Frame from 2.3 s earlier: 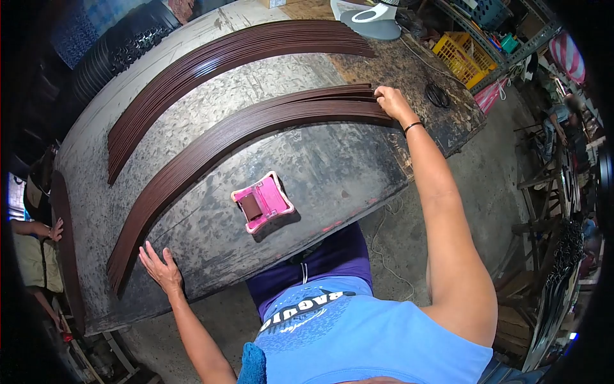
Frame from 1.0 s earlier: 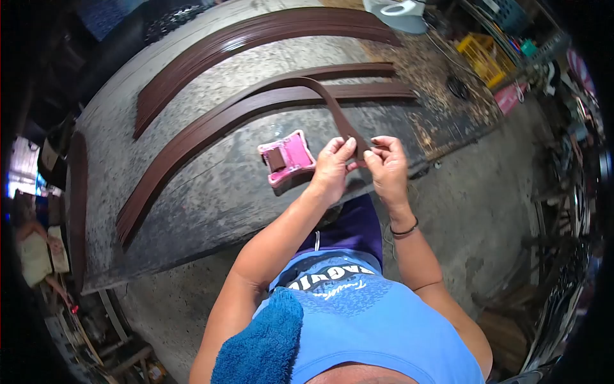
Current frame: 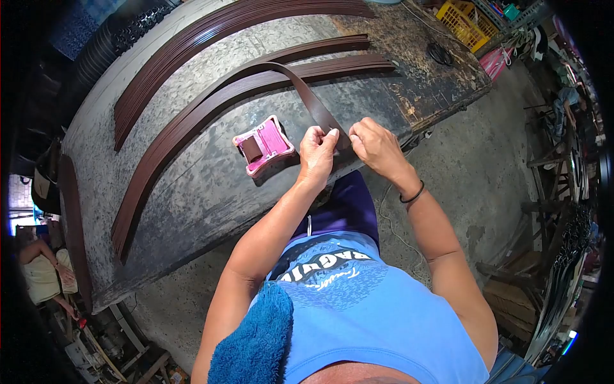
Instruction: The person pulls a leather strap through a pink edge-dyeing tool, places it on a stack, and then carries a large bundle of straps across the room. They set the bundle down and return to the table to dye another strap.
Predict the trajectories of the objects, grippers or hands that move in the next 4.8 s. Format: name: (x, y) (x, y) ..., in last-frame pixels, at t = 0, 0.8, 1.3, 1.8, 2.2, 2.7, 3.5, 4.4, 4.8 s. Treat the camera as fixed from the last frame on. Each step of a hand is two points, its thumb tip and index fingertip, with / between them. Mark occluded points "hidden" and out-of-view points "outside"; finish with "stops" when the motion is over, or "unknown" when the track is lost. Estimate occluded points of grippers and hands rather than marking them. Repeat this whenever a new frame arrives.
brown leather strap: (228, 77) (232, 76) (232, 75) (235, 73) (253, 64) (232, 69) (232, 76) stops
black scissors: (439, 54) (439, 54) (439, 54) (439, 54) (439, 54) (436, 51) (444, 134) (380, 175) (379, 175)
right hand: (354, 137)/(356, 135) (357, 137)/(356, 138) (360, 132)/(360, 130) (382, 126)/(380, 131) (443, 82)/(443, 83) (436, 59)/(439, 55) (438, 139)/(439, 123) (372, 200)/(386, 170) (372, 200)/(385, 169)

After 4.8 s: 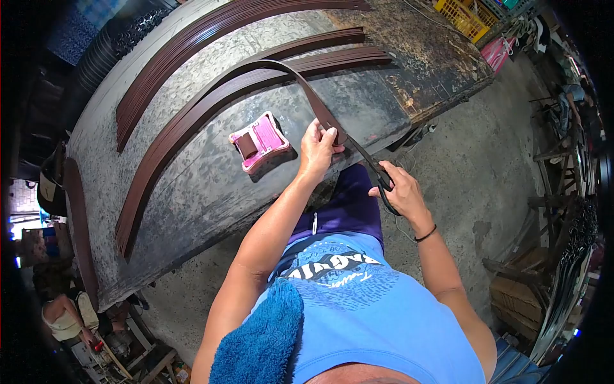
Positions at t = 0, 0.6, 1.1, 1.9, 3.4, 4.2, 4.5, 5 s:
brown leather strap: (228, 74) (230, 72) (242, 61) (219, 71) (137, 135) (325, 154) (340, 147) (307, 163)
black scissors: (376, 169) (380, 169) (448, 98) (434, 36) stops
left hand: (334, 129)/(330, 117) (333, 128)/(329, 118) (343, 131)/(318, 116) (349, 137)/(319, 117) (163, 76)/(142, 66) (227, 239)/(209, 217) (238, 230)/(220, 203) (265, 210)/(251, 190)
right hand: (369, 194)/(382, 163) (370, 192)/(386, 165) (437, 100)/(457, 92) (396, 18)/(399, 11) outside (445, 81)/(445, 66) (356, 161)/(354, 134) (378, 122)/(379, 102)

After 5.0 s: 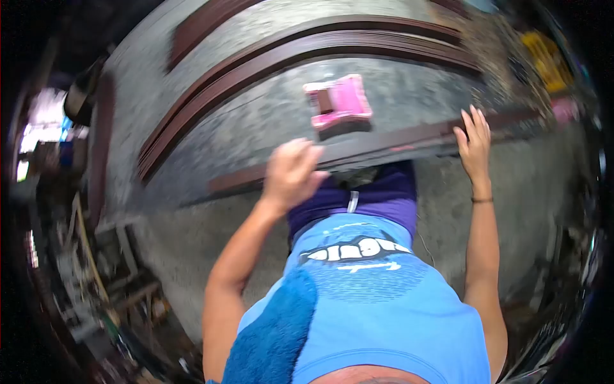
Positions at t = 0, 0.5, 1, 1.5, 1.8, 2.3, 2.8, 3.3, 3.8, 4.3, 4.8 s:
brown leather strap: (384, 142) (338, 150) (351, 150) (457, 124) (445, 124) (449, 116) stops
left hand: (324, 174)/(319, 149) (231, 198)/(206, 178) (226, 191)/(214, 178) (333, 170)/(321, 151) (329, 146)/(316, 127) (286, 117)/(279, 117) (315, 109)/(306, 95) (313, 112)/(305, 101) (314, 117)/(303, 86) (313, 123)/(309, 104) (313, 122)/(297, 110)
right hand: (458, 129)/(464, 111) (432, 135)/(436, 115) (441, 135)/(442, 116) (431, 132)/(439, 111) (384, 148)/(382, 114) (383, 122)/(381, 93) (381, 120)/(386, 90) (380, 122)/(384, 93) (383, 120)/(383, 91) (383, 125)/(383, 96) (383, 128)/(384, 101)

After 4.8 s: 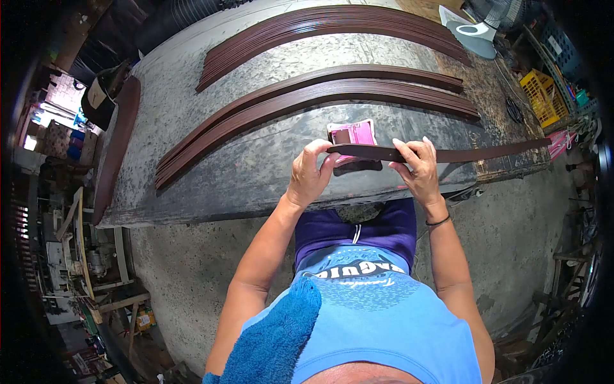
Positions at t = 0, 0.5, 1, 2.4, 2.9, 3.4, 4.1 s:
left hand: (336, 156)/(325, 144) (336, 156)/(325, 146) (341, 154)/(335, 135) (331, 150)/(333, 134) (330, 143)/(335, 147) (329, 140)/(335, 141) (339, 139)/(341, 124)
right hand: (393, 166)/(395, 142) (394, 164)/(397, 141) (395, 162)/(397, 135) (398, 160)/(399, 134) (400, 156)/(396, 134) (396, 157)/(393, 135) (403, 142)/(402, 119)

